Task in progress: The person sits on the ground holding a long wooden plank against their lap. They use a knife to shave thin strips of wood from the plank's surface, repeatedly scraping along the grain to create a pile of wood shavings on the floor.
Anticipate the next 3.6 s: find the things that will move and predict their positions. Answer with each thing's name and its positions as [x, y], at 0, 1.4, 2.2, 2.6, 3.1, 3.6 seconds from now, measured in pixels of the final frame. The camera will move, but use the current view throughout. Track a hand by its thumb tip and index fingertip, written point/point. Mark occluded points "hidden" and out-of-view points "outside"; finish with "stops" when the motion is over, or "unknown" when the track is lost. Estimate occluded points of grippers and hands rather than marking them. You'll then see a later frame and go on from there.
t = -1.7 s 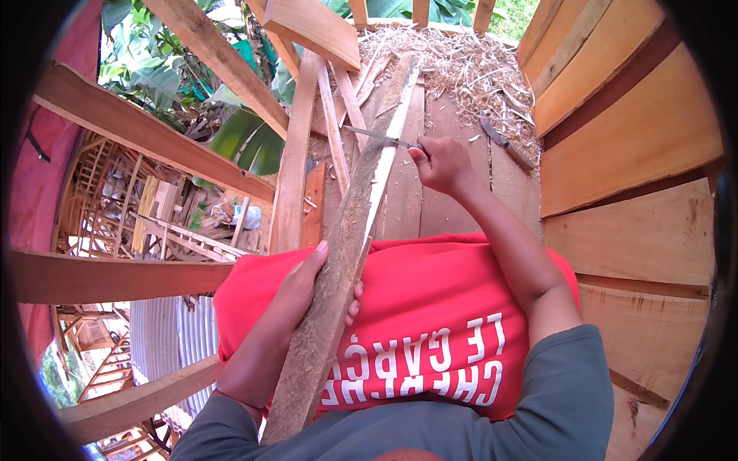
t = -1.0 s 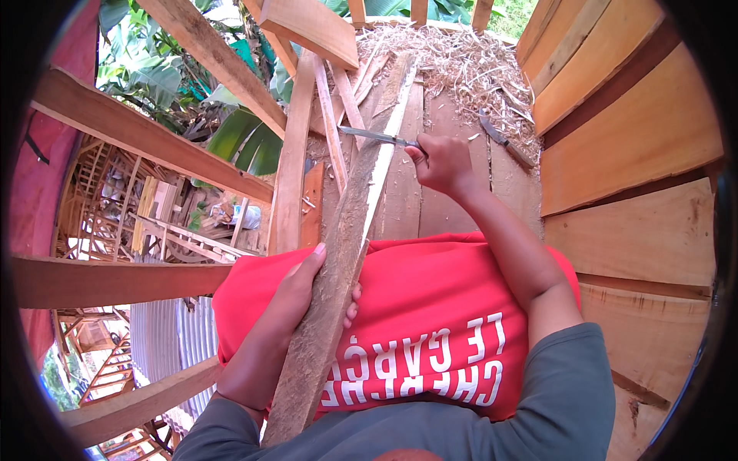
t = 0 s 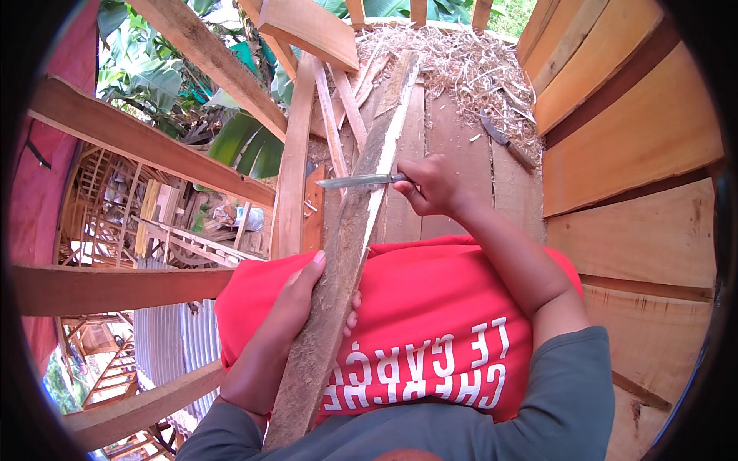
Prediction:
long rough wooden plank: [349, 239] [375, 241] [366, 240] stops
straight knife with dark handle: [382, 179] [457, 106] [421, 111] [429, 115] [428, 103] [430, 237]
left hand: [322, 253]/[355, 271] [339, 261]/[371, 279] [334, 258]/[366, 274] [337, 259]/[367, 276] [332, 256]/[364, 275] [330, 255]/[361, 272]
right hand: [398, 167]/[417, 171] [458, 115]/[463, 125] [421, 119]/[429, 143] [430, 115]/[442, 144] [439, 98]/[443, 135] [432, 212]/[463, 228]

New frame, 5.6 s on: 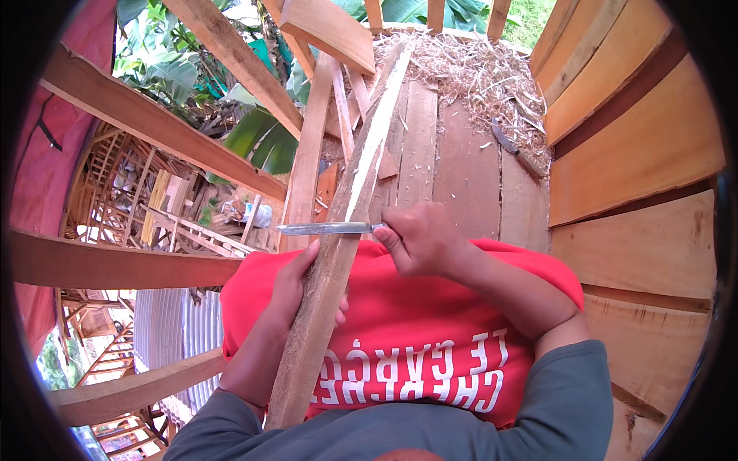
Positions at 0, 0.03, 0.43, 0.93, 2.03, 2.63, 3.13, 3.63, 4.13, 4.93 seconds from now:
long rough wooden plank: [344, 219] [344, 212] [338, 239] [350, 235] [337, 227] [342, 230] [348, 234] [350, 235] [355, 235] [355, 241]
straight knife with dark handle: [352, 228] [358, 222] [343, 226] [372, 186] [351, 216] [377, 174] [386, 173] [386, 172] [402, 152] [387, 178]
left hand: [313, 236]/[345, 267] [312, 234]/[345, 265] [312, 233]/[344, 262] [320, 241]/[350, 268] [308, 232]/[338, 257] [313, 237]/[343, 263] [319, 237]/[348, 263] [319, 239]/[348, 268] [325, 243]/[354, 272] [325, 243]/[351, 270]
right hand: [376, 227]/[401, 231] [380, 219]/[404, 225] [371, 226]/[398, 231] [389, 197]/[404, 210] [377, 213]/[399, 218] [393, 181]/[409, 192] [402, 161]/[413, 182] [406, 163]/[413, 189] [419, 156]/[424, 180] [407, 169]/[417, 191]

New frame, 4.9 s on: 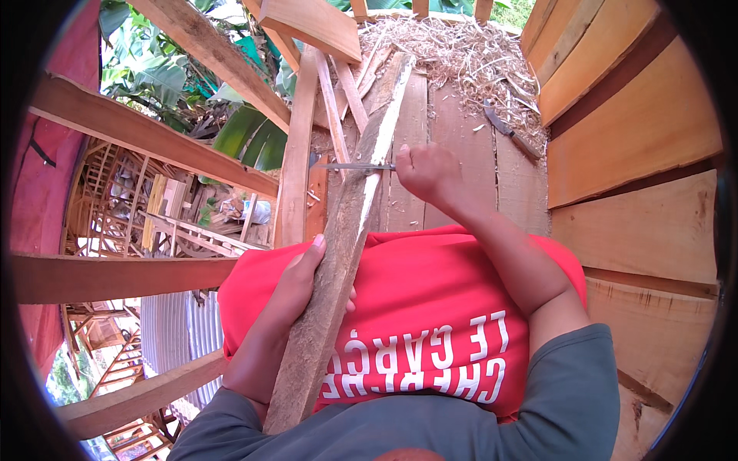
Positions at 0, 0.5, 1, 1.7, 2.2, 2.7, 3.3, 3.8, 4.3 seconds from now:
straight knife with dark handle: [377, 167] [381, 162] [384, 157] [375, 167] [394, 143] [388, 163] [380, 164] [379, 155] [379, 156]
left hand: [317, 237]/[346, 262] [317, 236]/[347, 261] [318, 236]/[350, 263] [320, 238]/[350, 266] [330, 244]/[359, 271] [328, 240]/[356, 268] [319, 235]/[347, 265] stops
right hand: [396, 158]/[408, 179] [397, 151]/[412, 175] [402, 150]/[411, 170] [409, 147]/[420, 168] [435, 122]/[441, 144] [418, 148]/[426, 168] [401, 151]/[412, 171] [406, 140]/[418, 162] [405, 141]/[418, 162]

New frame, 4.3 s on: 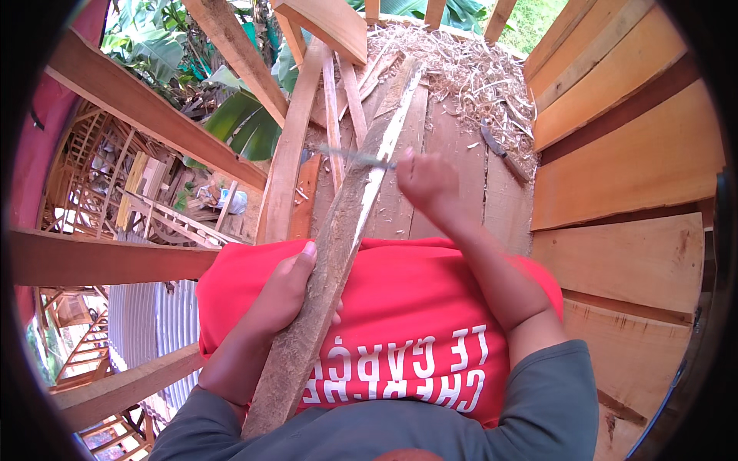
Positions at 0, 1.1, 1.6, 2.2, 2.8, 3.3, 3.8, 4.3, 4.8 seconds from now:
long rough wooden plank: [341, 236] [342, 238] [347, 236] [359, 240] [360, 232] [366, 232] [376, 239] [383, 238] [379, 245]
straight knife with dark handle: [375, 161] [388, 143] [390, 151] [421, 137] [424, 115] [437, 114] [468, 101] [460, 110] [451, 120]
left hand: [310, 239]/[335, 271] [315, 247]/[340, 277] [319, 248]/[345, 278] [321, 252]/[345, 285] [323, 256]/[348, 288] [324, 259]/[348, 290] [335, 268]/[359, 297] [339, 269]/[360, 298] [340, 272]/[360, 300]
right hand: [404, 150]/[411, 172] [412, 151]/[417, 172] [415, 149]/[419, 170] [435, 131]/[436, 150] [442, 131]/[439, 151] [449, 130]/[448, 149] [480, 115]/[475, 136] [471, 121]/[460, 136] [457, 122]/[465, 149]

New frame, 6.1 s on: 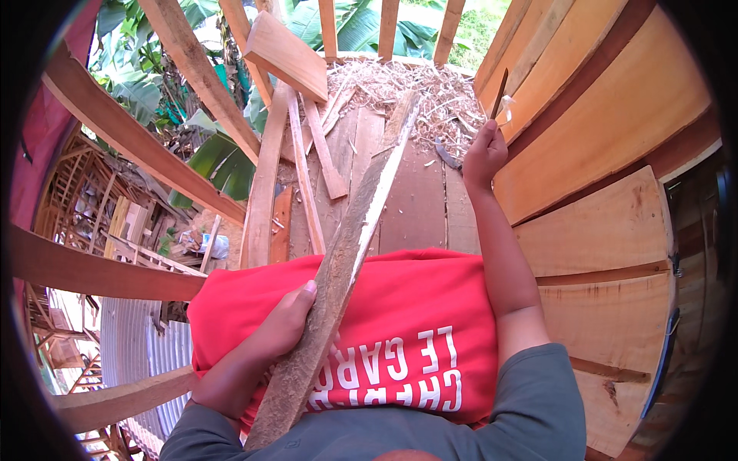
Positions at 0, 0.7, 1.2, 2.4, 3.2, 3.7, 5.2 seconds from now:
long rough wooden plank: [346, 255] [340, 252] [321, 250] [306, 248] [305, 247] [305, 247] hidden
straight knife with dark handle: [496, 107] [456, 138] [353, 209] [379, 231] [430, 153] [428, 179] [396, 182]
left hand: [308, 282]/[333, 307] [307, 280]/[331, 305] [294, 269]/[319, 292] [281, 261]/[306, 281] unknown
right hand: [481, 122]/[471, 139] [459, 146]/[470, 152] [372, 216]/[375, 209] [397, 227]/[390, 219] [437, 175]/[437, 166] [434, 189]/[428, 179] [408, 186]/[408, 178]

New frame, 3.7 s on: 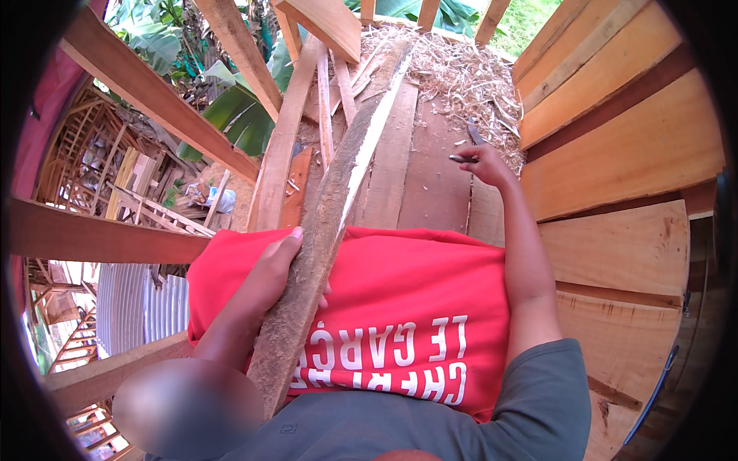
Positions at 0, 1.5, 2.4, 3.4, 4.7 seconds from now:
straight knife with dark handle: [459, 159] [426, 157] [447, 178] [441, 172] [439, 163]
right hand: [464, 171]/[459, 159] [438, 163]/[439, 155] [464, 173]/[464, 171] [452, 164]/[464, 174] [450, 166]/[457, 164]

